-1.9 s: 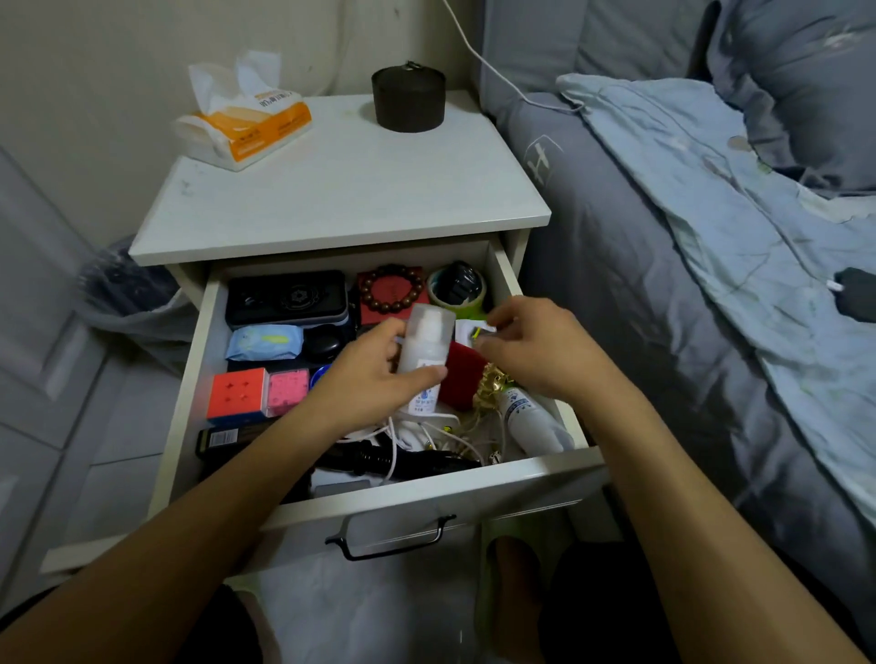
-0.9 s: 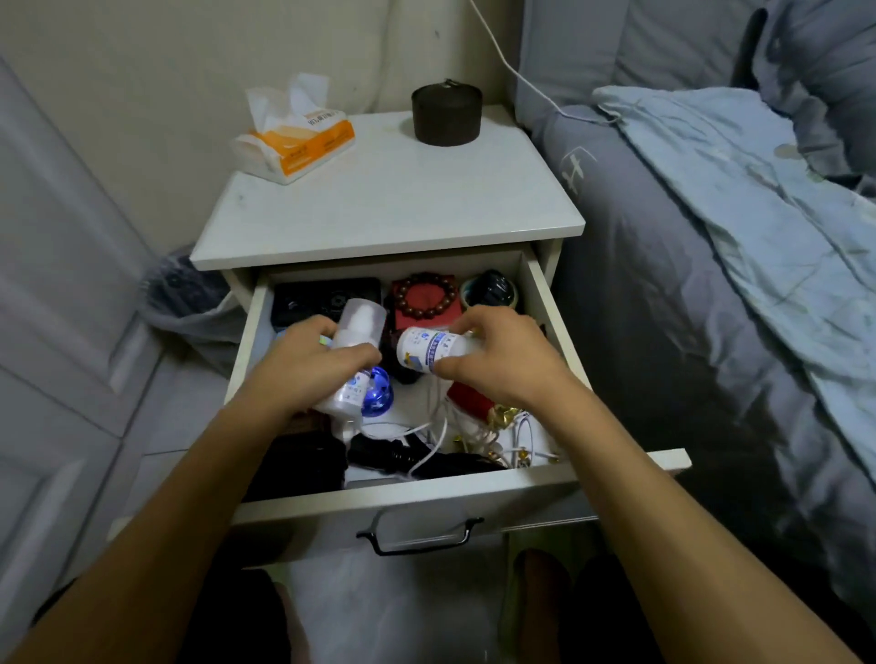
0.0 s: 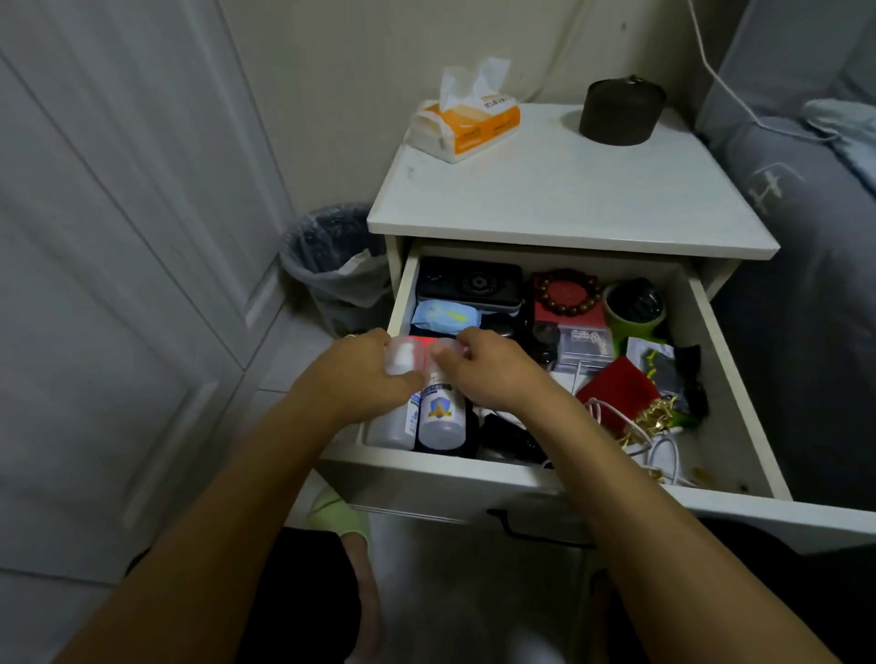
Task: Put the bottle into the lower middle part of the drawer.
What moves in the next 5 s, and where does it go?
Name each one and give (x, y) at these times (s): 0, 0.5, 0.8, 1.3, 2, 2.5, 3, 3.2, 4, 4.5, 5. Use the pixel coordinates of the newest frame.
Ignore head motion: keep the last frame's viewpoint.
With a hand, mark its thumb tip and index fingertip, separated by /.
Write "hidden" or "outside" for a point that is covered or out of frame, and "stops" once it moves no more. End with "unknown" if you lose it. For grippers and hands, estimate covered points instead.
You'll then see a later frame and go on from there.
white spray bottle with clear cap: (396, 408) hidden hidden hidden hidden hidden hidden hidden (431, 423) (429, 427) (429, 431)
white spray bottle with clear cap: (442, 404) (464, 419) (447, 446) (439, 449) (446, 440) (449, 440) (452, 439) (455, 431) (484, 389) (482, 394) (480, 398)
black flashlight: (509, 438) (509, 438) (519, 454) hidden hidden hidden (594, 447) (584, 447) (586, 440) (660, 464) (583, 418)
white cable: (623, 435) (623, 435) (652, 431) (665, 406) (657, 406) (655, 410) (683, 419) (682, 414) (646, 415) stops
red velvet pouch: (617, 392) (617, 392) (617, 392) (617, 392) (617, 392) (617, 392) (627, 377) (631, 371) (626, 395) stops
left hand: (427, 370)/(397, 350) (499, 402)/(494, 360) (487, 415)/(478, 379) (478, 414)/(476, 367) (484, 400)/(476, 362) (481, 403)/(445, 354) (495, 418)/(462, 373) (495, 408)/(468, 368) (513, 378)/(485, 343) (513, 382)/(487, 349) (516, 382)/(487, 351)
right hand: (433, 344)/(453, 355) (492, 383)/(495, 387) (524, 451)/(509, 422) (480, 442)/(483, 444) (523, 401)/(523, 409) (509, 466)/(497, 427) (571, 408)/(564, 388) (562, 407)/(545, 380) (567, 486)/(562, 506) (530, 474)/(523, 476) (574, 457)/(564, 463)

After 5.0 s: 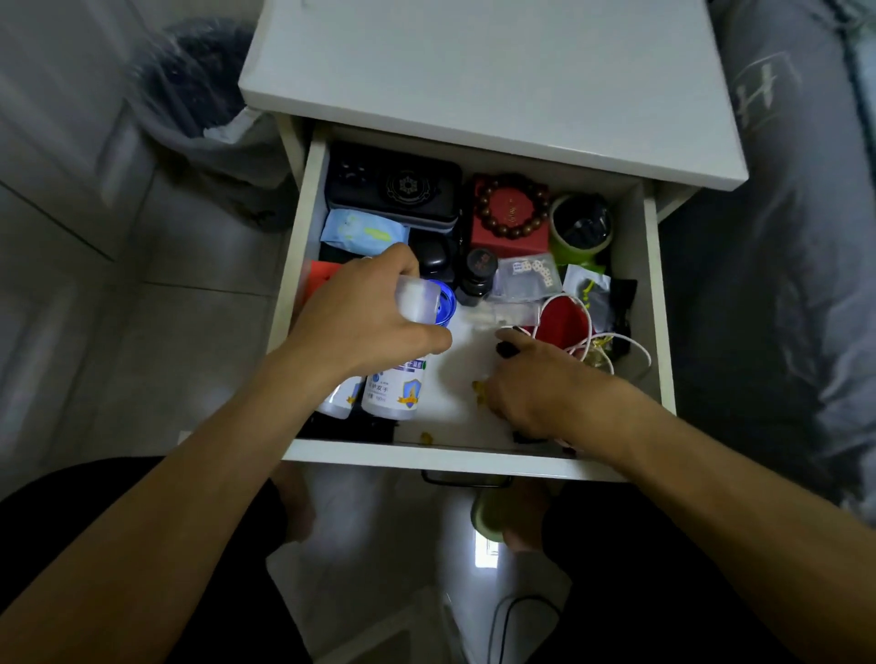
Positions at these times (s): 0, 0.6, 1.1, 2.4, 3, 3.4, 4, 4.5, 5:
white spray bottle with clear cap: (342, 394) (342, 392) (347, 388) hidden (428, 396) (427, 389) (432, 388) (429, 395) (425, 392)
white spray bottle with clear cap: (401, 364) (401, 359) (409, 357) (466, 382) (473, 397) (470, 393) (475, 391) (470, 414) (473, 410)
black flashlight: (512, 349) (576, 394) stops
left hand: (445, 336)/(413, 295) (445, 336)/(419, 292) (448, 331)/(423, 291) (484, 401)/(482, 329) (443, 398)/(460, 338) (434, 387)/(450, 326) (441, 395)/(434, 331) (406, 340)/(401, 330) (397, 320)/(391, 314)
right hand: (498, 398)/(488, 398) (462, 434)/(481, 449) (467, 401)/(448, 386) (529, 426)/(517, 416) (470, 398)/(486, 383) (460, 397)/(479, 377) (464, 398)/(486, 381) (431, 376)/(444, 345) (453, 365)/(443, 361)

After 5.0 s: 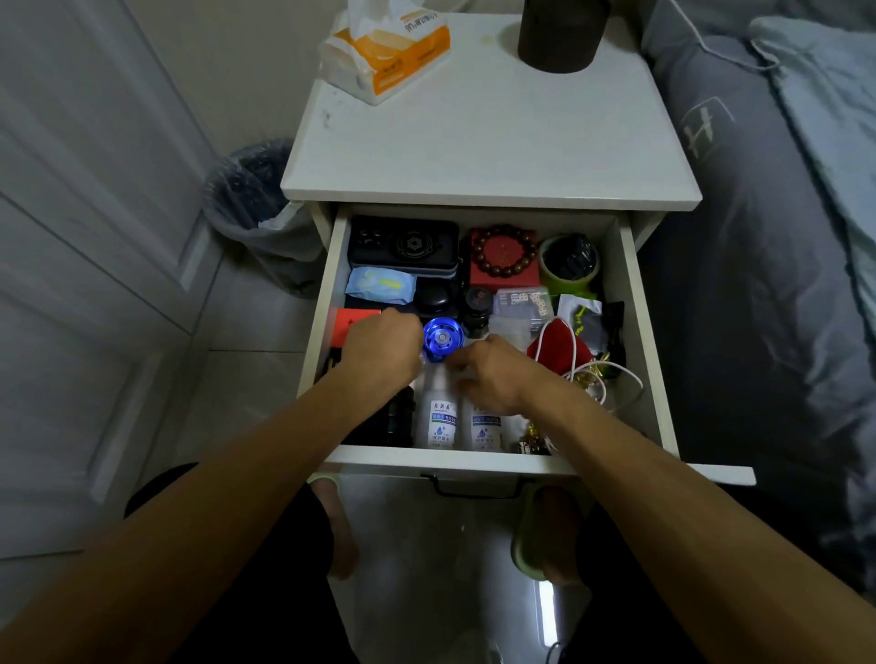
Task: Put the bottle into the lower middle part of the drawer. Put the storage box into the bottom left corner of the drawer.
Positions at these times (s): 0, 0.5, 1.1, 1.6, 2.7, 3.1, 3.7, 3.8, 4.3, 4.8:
white spray bottle with clear cap: (482, 423) (482, 423) (482, 439) hidden hidden (474, 420) (476, 425) (481, 426) (482, 416) (473, 404)
dark slim box with barcode: hidden hidden (396, 370) (383, 369) (371, 360) (377, 363) (377, 361) (377, 362) (388, 358) hidden
left hand: (411, 353)/(406, 349) (404, 359)/(407, 361) (411, 423)/(405, 349) (382, 382)/(393, 346) (350, 337)/(351, 316) (361, 364)/(378, 341) (349, 368)/(377, 343) (349, 370)/(379, 343) (396, 375)/(401, 351) (455, 422)/(447, 367)
right hand: (461, 386)/(452, 384) (441, 389)/(450, 382) (433, 437)/(457, 400) (436, 432)/(457, 393) (392, 365)/(405, 352) (393, 369)/(404, 367) (411, 411)/(413, 414) (421, 416)/(413, 414) (462, 377)/(461, 372) (470, 431)/(484, 405)

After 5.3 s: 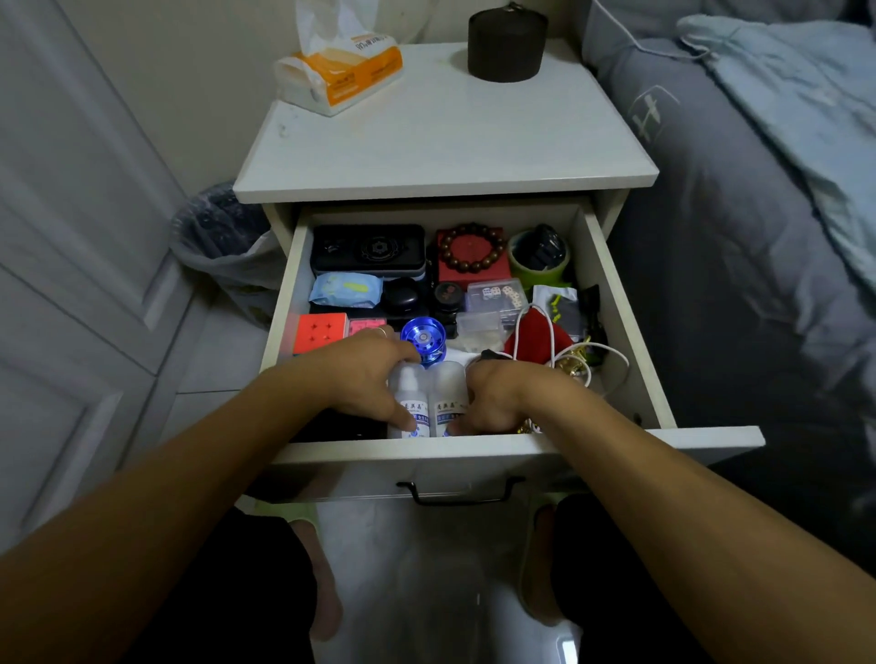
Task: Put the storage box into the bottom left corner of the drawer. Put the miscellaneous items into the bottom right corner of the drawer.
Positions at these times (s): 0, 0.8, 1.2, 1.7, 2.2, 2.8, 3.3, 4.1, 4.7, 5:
white cable: (564, 352) (564, 352) (564, 352) (564, 352) (564, 352) (564, 352) (564, 352) (513, 354) (563, 363) (563, 363)
left hand: (418, 426)/(422, 362) (388, 359)/(403, 337) (456, 347)/(475, 333) (476, 378)/(501, 356) (456, 343)/(473, 343) (408, 388)/(422, 361) (408, 390)/(418, 359) (470, 358)/(474, 340) (497, 329)/(498, 300) (481, 328)/(493, 298)
right hand: (445, 427)/(470, 407) (485, 373)/(469, 365) (538, 378)/(513, 370) (546, 396)/(536, 372) (533, 361)/(538, 340) (444, 416)/(429, 346) (436, 418)/(431, 355) (548, 367)/(536, 350) (554, 354)/(552, 315) (557, 345)/(561, 311)

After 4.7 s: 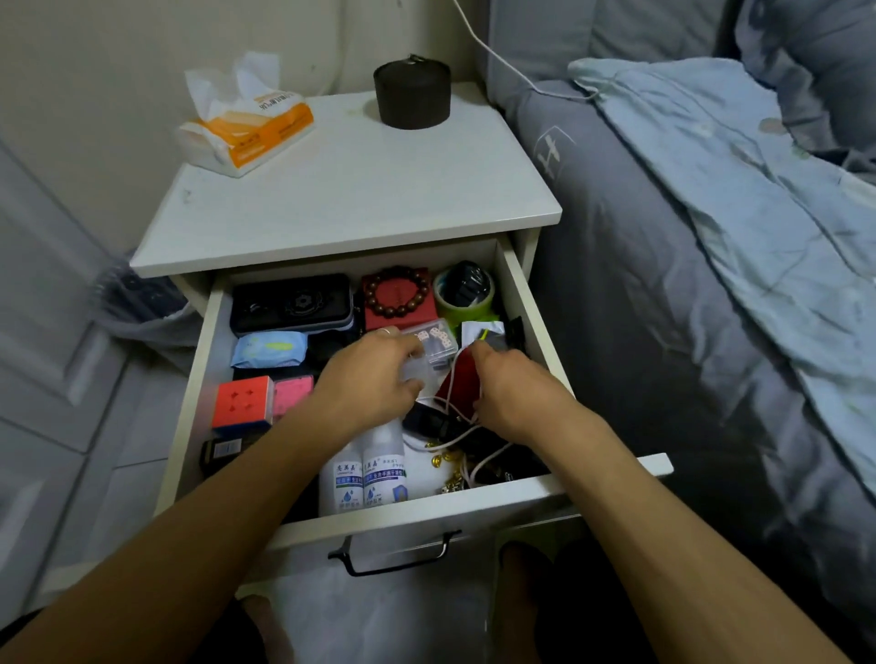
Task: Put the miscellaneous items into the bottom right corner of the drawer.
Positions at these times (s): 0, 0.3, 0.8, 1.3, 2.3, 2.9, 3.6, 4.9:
black flashlight: (472, 441) (472, 441) (472, 441) (472, 441) (441, 433) (453, 446) (457, 448) (490, 448)
white cable: (458, 411) (458, 411) (458, 411) (458, 411) (450, 468) (465, 483) (477, 472) (481, 437)
red velvet pouch: (461, 383) (464, 385) (461, 388) (458, 408) hidden (467, 383) (464, 380) (462, 400)
small clear plastic box: (419, 372) (410, 364) (404, 373) (397, 365) (389, 372) (410, 405) (422, 395) hidden
left hand: (423, 379)/(423, 348) (404, 381)/(415, 347) (384, 384)/(400, 359) (366, 379)/(368, 359) (372, 387)/(371, 387) (383, 395)/(386, 378) (404, 388)/(413, 379) (444, 433)/(455, 420)
right hand: (480, 399)/(477, 358) (482, 390)/(485, 354) (488, 382)/(487, 362) (407, 388)/(408, 363) (428, 443)/(446, 411) (467, 439)/(461, 427) (457, 430)/(459, 421) (511, 410)/(497, 370)

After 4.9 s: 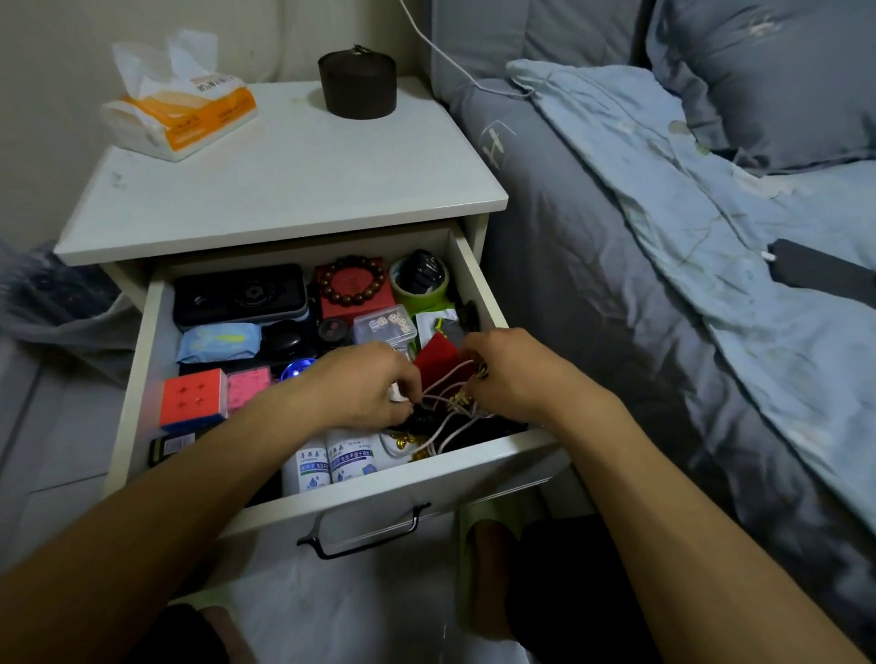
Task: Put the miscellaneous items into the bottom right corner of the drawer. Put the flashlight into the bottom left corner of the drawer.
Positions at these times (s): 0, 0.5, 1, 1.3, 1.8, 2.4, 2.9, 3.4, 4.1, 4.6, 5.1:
black flashlight: (454, 422) (434, 382) (377, 379) (362, 356) (231, 333) (143, 361) (207, 370) (205, 376) (202, 383) stops
white cable: (449, 404) (445, 390) (400, 397) (357, 376) (289, 383) (232, 368) (240, 399) (255, 372) (353, 411) (365, 346) (354, 337)
red velvet pouch: (442, 364) (442, 364) (442, 364) (442, 364) (442, 364) (442, 364) hidden hidden (405, 388) (424, 384) (433, 393)
left hand: (410, 411)/(419, 398) (409, 394)/(425, 366) (321, 341)/(338, 349) (339, 355)/(330, 356) (264, 330)/(272, 327) (185, 342)/(187, 344) (212, 386)/(194, 384) (210, 334)/(225, 343) (339, 429)/(379, 380) (333, 332)/(338, 342) (323, 327)/(330, 338)
right hand: (473, 382)/(457, 347) (486, 376)/(461, 360) (417, 400)/(413, 371) (383, 362)/(369, 341) (304, 341)/(304, 287) (302, 346)/(299, 358) (283, 363)/(280, 365) (306, 365)/(312, 372) (409, 402)/(376, 372) (433, 392)/(409, 352) (374, 370)/(392, 365)

